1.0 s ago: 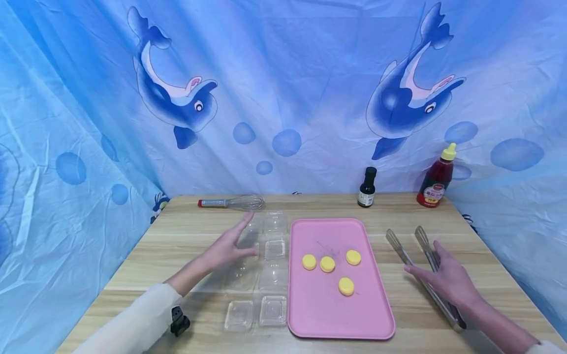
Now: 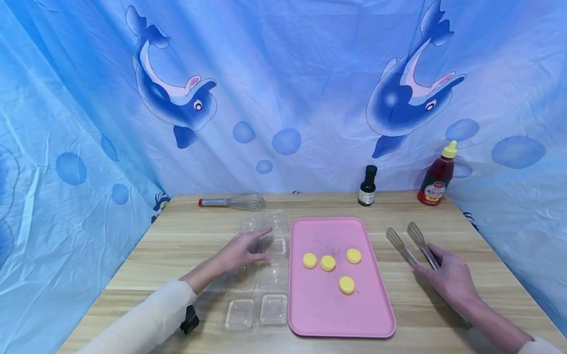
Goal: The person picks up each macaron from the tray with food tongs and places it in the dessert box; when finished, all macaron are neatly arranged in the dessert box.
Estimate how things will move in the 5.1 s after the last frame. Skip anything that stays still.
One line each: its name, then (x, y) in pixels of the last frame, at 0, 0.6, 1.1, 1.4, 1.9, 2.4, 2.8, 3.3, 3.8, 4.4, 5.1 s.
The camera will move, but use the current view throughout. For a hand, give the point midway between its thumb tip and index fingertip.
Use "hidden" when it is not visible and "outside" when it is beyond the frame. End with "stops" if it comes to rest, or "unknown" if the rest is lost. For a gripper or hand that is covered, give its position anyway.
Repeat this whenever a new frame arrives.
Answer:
metal food tongs: (429, 269) (404, 256) (383, 258) (371, 262) (361, 263) (355, 261) (354, 260) (347, 248) (319, 242) (313, 243) (321, 239)
yellow macaron: (309, 260) (309, 260) (309, 260) (309, 260) (309, 260) (309, 260) (309, 259) (302, 246) (279, 240) (276, 243) (276, 246)
right hand: (422, 256) (394, 252) (365, 258) (351, 264) (340, 266) (332, 264) (330, 262) (323, 251) (299, 246) (291, 247) (300, 243)

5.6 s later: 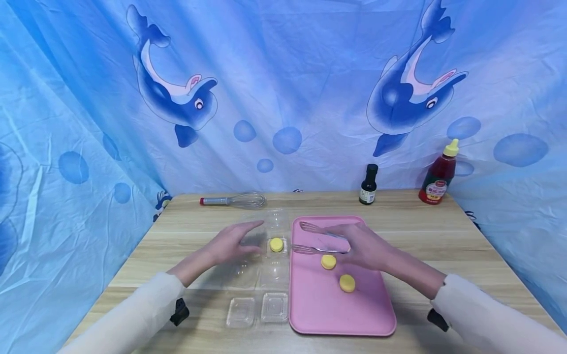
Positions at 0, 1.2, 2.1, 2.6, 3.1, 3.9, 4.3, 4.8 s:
metal food tongs: (344, 242) (377, 265) (380, 266) (371, 257) (328, 240) (288, 241) stops
yellow macaron: (329, 262) (329, 262) (328, 260) (319, 248) (282, 236) (249, 241) stops
left hand: (256, 237) (242, 242) unknown
right hand: (322, 246) (352, 268) (354, 270) (347, 257) (305, 243) (270, 244) stops

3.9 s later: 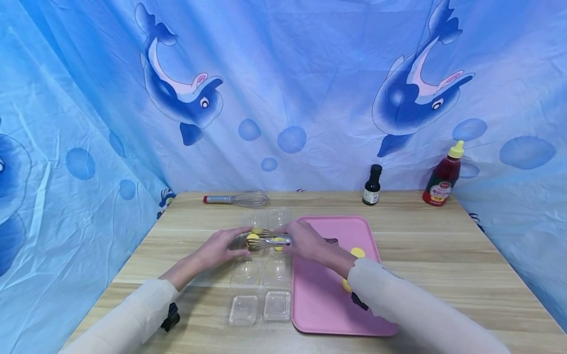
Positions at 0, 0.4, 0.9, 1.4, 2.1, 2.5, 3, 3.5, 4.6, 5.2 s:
metal food tongs: (291, 240) (288, 239) (290, 240) (316, 235) (387, 249) (402, 262) (407, 265) (409, 266) (403, 264) (366, 277)
yellow macaron: (358, 254) (358, 254) (358, 254) (358, 254) (358, 254) (358, 254) (358, 254) (358, 254) (349, 250) (310, 271)
left hand: (245, 242) (245, 242) (246, 242) (246, 242) (257, 243) (270, 279) (272, 303) stops
right hand: (274, 243) (271, 243) (270, 243) (291, 238) (361, 250) (375, 262) (381, 264) (384, 265) (377, 263) (336, 279)

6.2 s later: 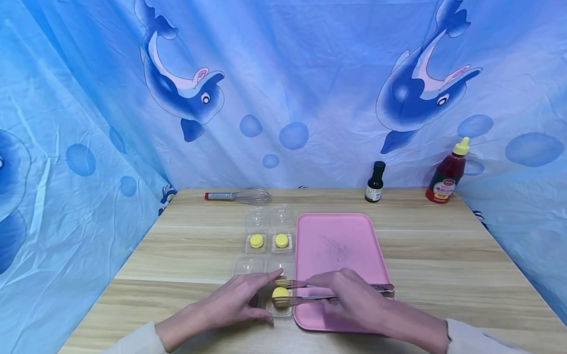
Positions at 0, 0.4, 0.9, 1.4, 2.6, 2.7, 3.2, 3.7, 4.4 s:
metal food tongs: (333, 291) (331, 291) (328, 291) (328, 291) (361, 275) (371, 273) (411, 279) (419, 287) (416, 289)
left hand: (273, 297) (273, 297) (273, 297) (273, 297) (275, 298) (276, 298) (254, 286) (240, 298) (238, 303)
right hand: (308, 298) (307, 298) (307, 296) (303, 298) (332, 282) (339, 279) (377, 280) (390, 290) (388, 293)

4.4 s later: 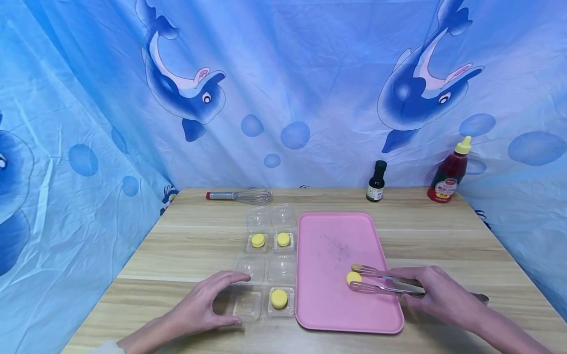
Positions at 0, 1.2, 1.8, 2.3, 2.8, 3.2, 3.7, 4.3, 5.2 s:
metal food tongs: (417, 288) (372, 274) (310, 287) (300, 289) (302, 287) (318, 281) (364, 258) (422, 251) (436, 268)
yellow macaron: (354, 279) (312, 274) (256, 297) (250, 303) stops
left hand: (239, 302) (241, 304) (241, 304) (241, 304) (241, 304) (241, 305) (241, 304) (241, 303) (238, 280)
right hand: (390, 293) (344, 280) (287, 295) (279, 297) (280, 294) (295, 285) (341, 253) (407, 245) (432, 249)

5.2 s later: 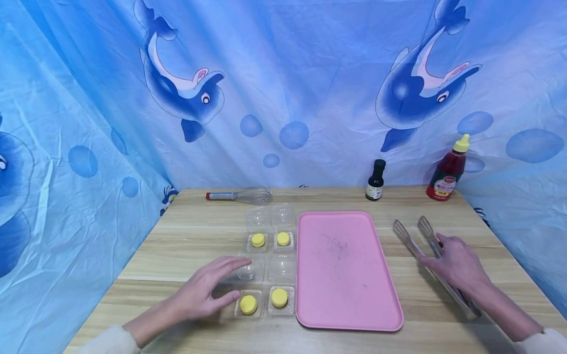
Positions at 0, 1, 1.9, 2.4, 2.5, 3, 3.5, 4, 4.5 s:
left hand: (239, 280) (241, 230) (264, 209) (269, 212) stops
right hand: (431, 247) (392, 220) (294, 210) (288, 212) (289, 211) (287, 213) (287, 212) stops

